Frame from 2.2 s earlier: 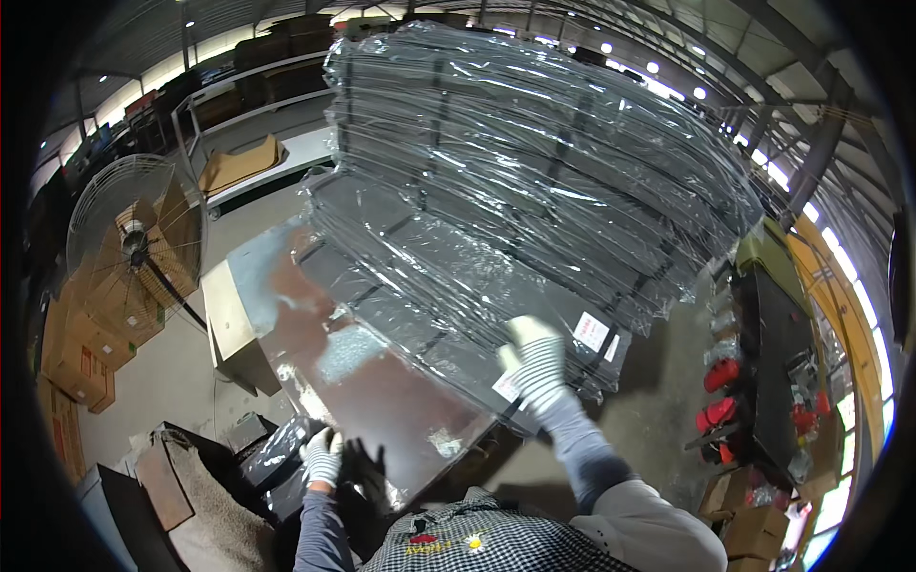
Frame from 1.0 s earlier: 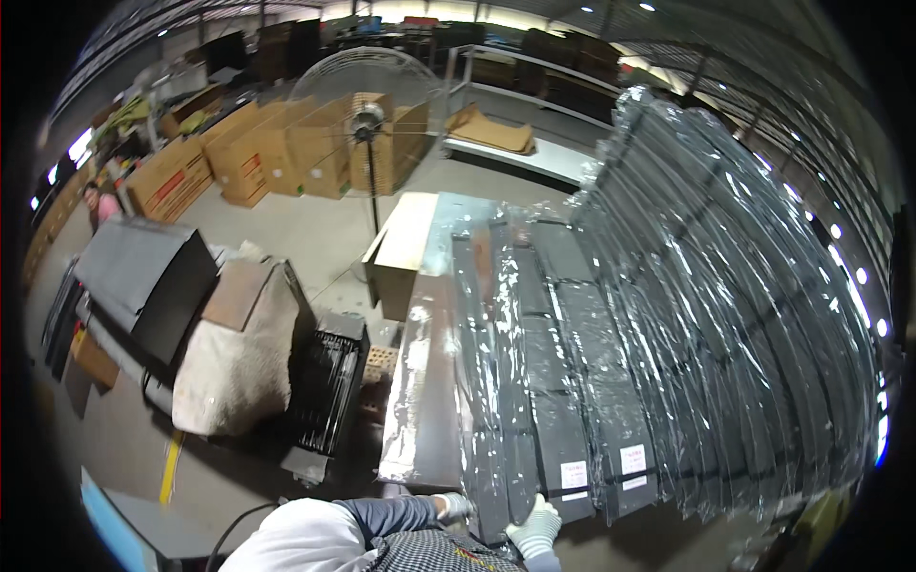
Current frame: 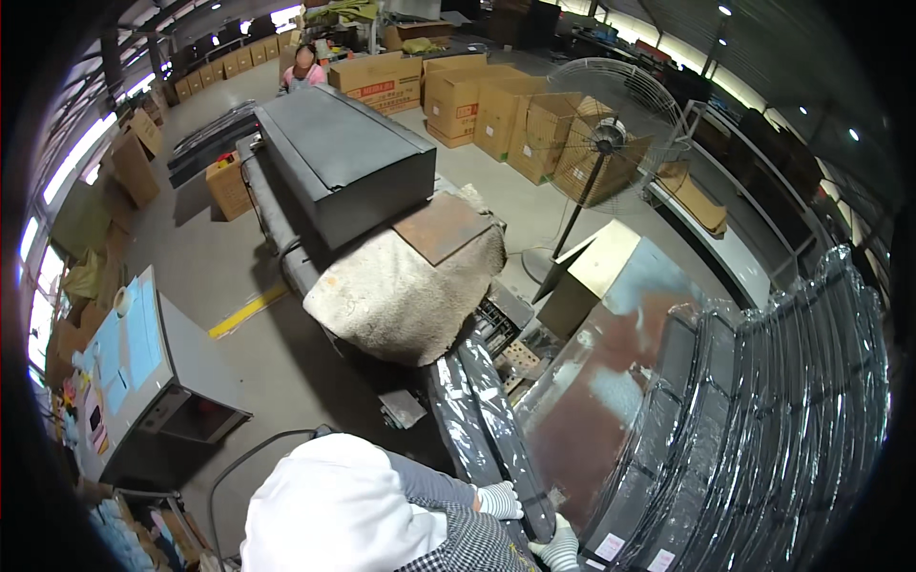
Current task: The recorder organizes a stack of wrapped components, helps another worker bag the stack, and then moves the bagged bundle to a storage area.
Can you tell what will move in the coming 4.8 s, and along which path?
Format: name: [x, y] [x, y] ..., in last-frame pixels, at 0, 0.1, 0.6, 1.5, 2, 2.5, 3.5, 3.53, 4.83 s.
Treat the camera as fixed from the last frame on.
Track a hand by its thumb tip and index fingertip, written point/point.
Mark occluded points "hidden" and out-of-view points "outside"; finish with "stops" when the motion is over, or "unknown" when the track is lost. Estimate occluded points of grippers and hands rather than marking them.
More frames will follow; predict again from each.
pair of plastic-wrapped gray panels: [484, 436] [473, 422] [458, 373] [527, 368] [502, 364] hidden hidden hidden hidden
pair of plastic-wrapped gray panels: [677, 429] [677, 429] [677, 429] [677, 429] [652, 459] [619, 432] [584, 416] [578, 419] [496, 395]
left hand: [509, 515]/[513, 513] [500, 496]/[505, 495] [493, 450]/[501, 446] [500, 380]/[497, 361] [589, 525]/[588, 503] [539, 479]/[540, 500] [543, 504]/[551, 505] [532, 509]/[541, 510] [464, 402]/[488, 380]
right hand: [525, 545]/[550, 519] [518, 523]/[544, 495] [516, 459]/[539, 445] [582, 435]/[600, 426] outside [583, 571]/[584, 569] [535, 550]/[566, 538] [529, 555]/[558, 540] [543, 417]/[560, 399]

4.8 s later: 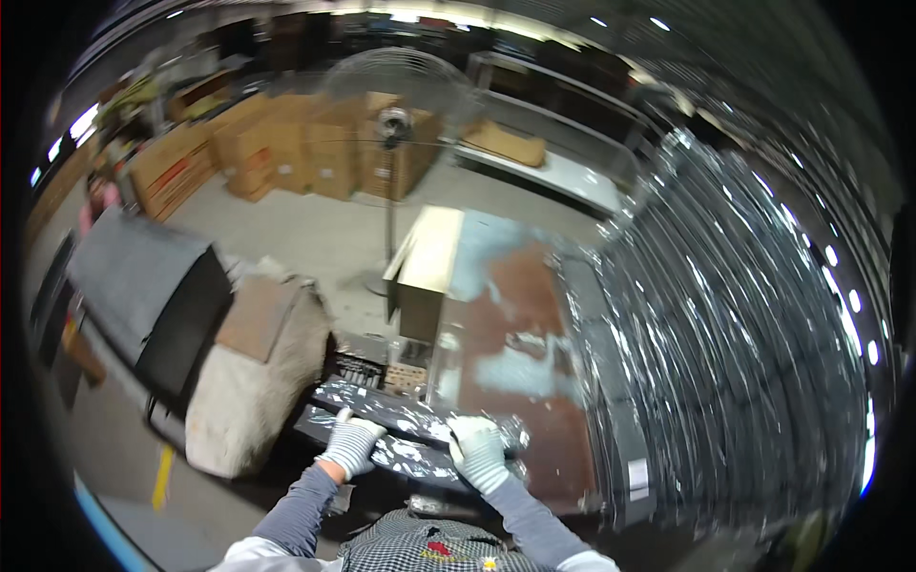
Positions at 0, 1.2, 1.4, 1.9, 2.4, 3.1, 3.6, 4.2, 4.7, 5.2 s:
pair of plastic-wrapped gray panels: [608, 372] [579, 402] [557, 398] [567, 412] [551, 396] [417, 447] [389, 449] [363, 441] [455, 414] [434, 428]
pair of plastic-wrapped gray panels: hidden hidden hidden hidden hidden hidden hidden hidden [810, 277] [825, 322]
left hand: [373, 465]/[381, 433] [540, 484]/[532, 486] [501, 481]/[519, 496] [544, 533]/[544, 523] [565, 488]/[569, 486] [513, 517]/[515, 517] [442, 477]/[451, 481] [414, 470]/[427, 466] [416, 426]/[396, 388] [609, 434]/[607, 413]
right hand: [448, 444]/[451, 421] [633, 525]/[628, 525] [628, 504]/[616, 495] [584, 565]/[602, 544] [569, 511]/[588, 490] [565, 537]/[566, 505] [489, 491]/[500, 458] [467, 478]/[470, 450] [563, 441]/[577, 418] unknown

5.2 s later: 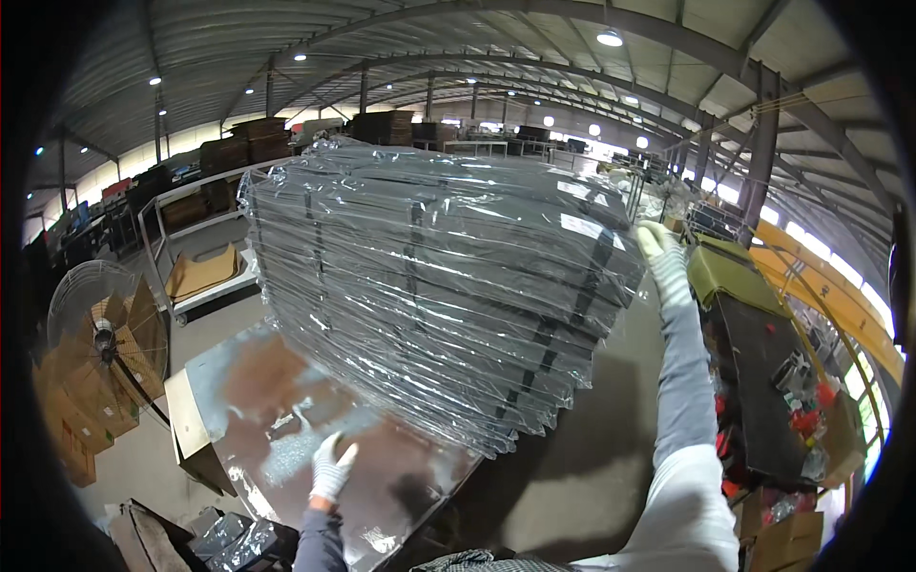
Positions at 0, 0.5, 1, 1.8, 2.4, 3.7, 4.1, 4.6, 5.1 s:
pair of plastic-wrapped gray panels: [437, 193] [405, 290] [308, 413] [305, 491] outside [210, 543] [219, 535] [219, 535] hidden
pair of plastic-wrapped gray panels: hidden hidden [403, 271] [403, 271] [403, 271] [403, 271] [403, 271] [419, 332] [336, 393]
left hand: [353, 448]/[340, 435] [399, 377]/[394, 349] [319, 494]/[334, 479] [409, 533]/[411, 528] outside/[363, 561] [264, 567]/[243, 558] [338, 477]/[324, 461] [393, 402]/[403, 380] [316, 493]/[328, 483]
right hand: [636, 232]/[639, 223] [585, 291]/[585, 279] [405, 502]/[407, 464] [440, 531]/[432, 500] [403, 541]/[365, 516] [236, 515]/[216, 494] [565, 309]/[580, 286] [589, 315]/[588, 316] [446, 465]/[437, 443]

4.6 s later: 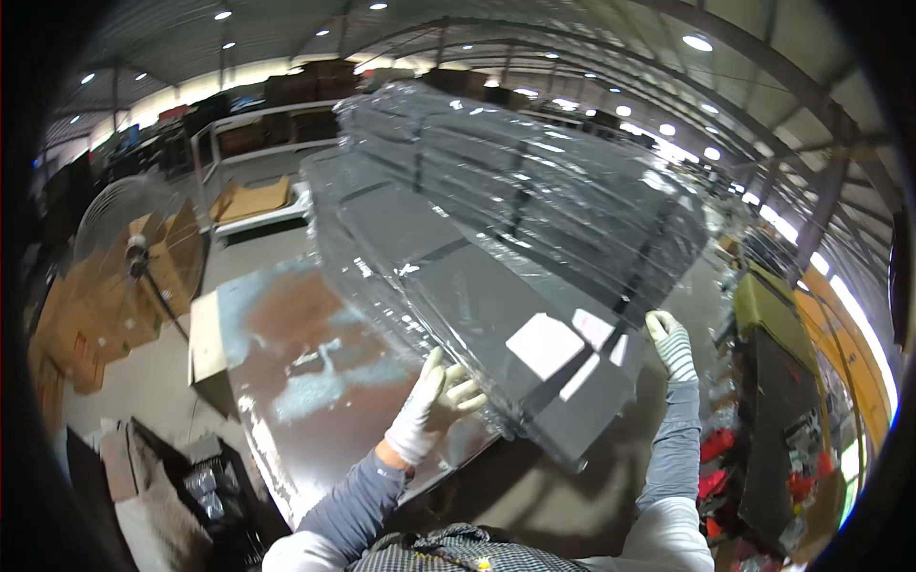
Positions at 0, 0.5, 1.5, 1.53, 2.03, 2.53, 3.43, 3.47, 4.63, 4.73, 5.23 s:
pair of plastic-wrapped gray panels: [465, 293] [365, 339] [347, 415] [354, 416] [301, 489] [284, 498] [286, 491] [277, 484] hidden hidden hidden
pair of plastic-wrapped gray panels: hidden [401, 257] [401, 257] [401, 257] [401, 257] [401, 257] [401, 257] [401, 257] [424, 325] [421, 342] [350, 407]
left hand: [433, 372]/[446, 347] [323, 444]/[339, 435] [404, 496]/[405, 492] [407, 498]/[408, 496] [371, 515]/[372, 512] [306, 541]/[301, 526] [258, 529]/[245, 506] [257, 524]/[240, 502] [412, 386]/[425, 383] [391, 401]/[394, 396] [400, 507]/[402, 508]
right hand: [650, 320]/[648, 321] [468, 444]/[464, 419] [435, 498]/[430, 467] [439, 501]/[432, 471] [414, 507]/[390, 480] [327, 519]/[298, 483] [245, 487]/[226, 468] [236, 481]/[218, 463] [543, 381]/[551, 380] [523, 415]/[523, 405] [432, 483]/[431, 460]

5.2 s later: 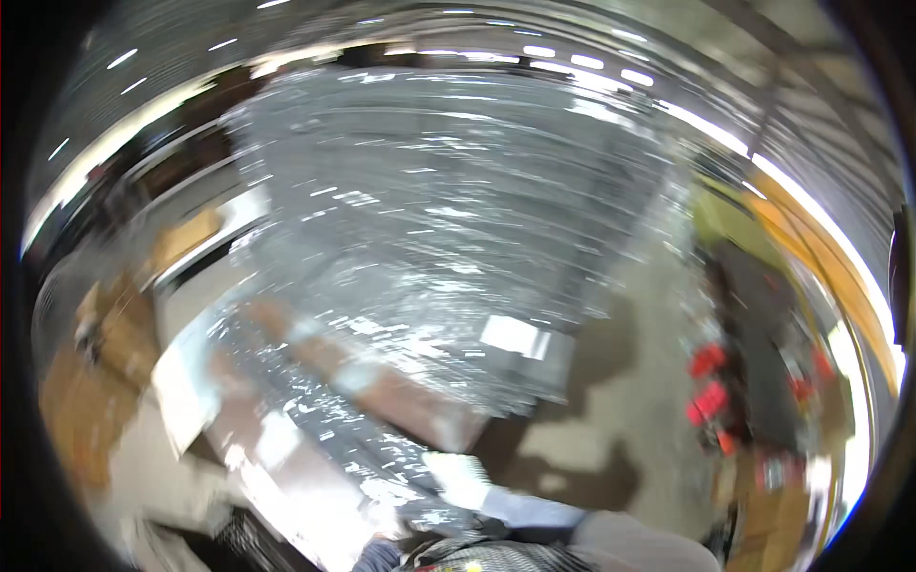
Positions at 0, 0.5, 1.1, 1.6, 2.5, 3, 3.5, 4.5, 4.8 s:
pair of plastic-wrapped gray panels: [336, 429] [323, 414] [306, 549] [285, 570] [264, 547] [242, 555] [241, 560] hidden hidden
left hand: [421, 511]/[423, 510] [418, 476]/[416, 468] [427, 512]/[421, 507] [347, 563]/[334, 548] [301, 554]/[291, 542] outside outside unknown
right hand: [444, 484]/[434, 461] [441, 474]/[434, 433] [441, 502]/[410, 480] [336, 541]/[293, 513] [297, 531]/[256, 505] [246, 557]/[218, 552] outside unknown

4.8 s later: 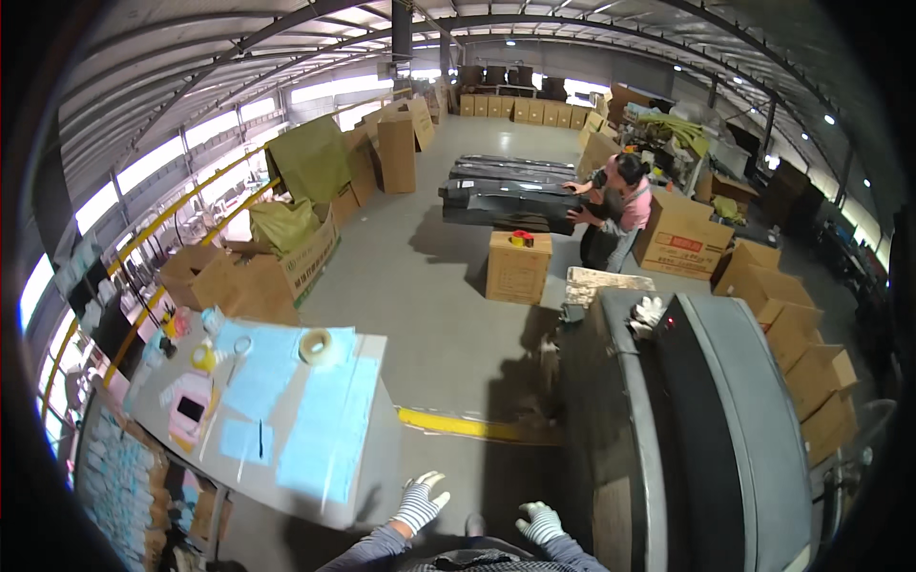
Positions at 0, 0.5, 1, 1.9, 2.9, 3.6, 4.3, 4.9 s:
shrink-wrapped gray panel: [512, 212] [512, 212] [512, 212] [488, 183] [490, 175] [487, 155] hidden hidden
red tape dispenser with yellow tape: [521, 239] [521, 239] [521, 239] [521, 239] [521, 239] [521, 239] [513, 230] [494, 201]
left hand: [449, 496]/[442, 476] [408, 360]/[401, 345] [419, 221]/[418, 209] [390, 192]/[389, 195] [466, 175]/[468, 168] [461, 188]/[468, 182] [470, 174]/[475, 177] [472, 158]/[479, 159]
right hand: [517, 524]/[522, 508] [470, 340]/[471, 329] [515, 247]/[518, 244] [468, 193]/[474, 200] [477, 188]/[486, 196] [439, 159]/[451, 154] [503, 183]/[506, 184] [480, 159]/[486, 159]

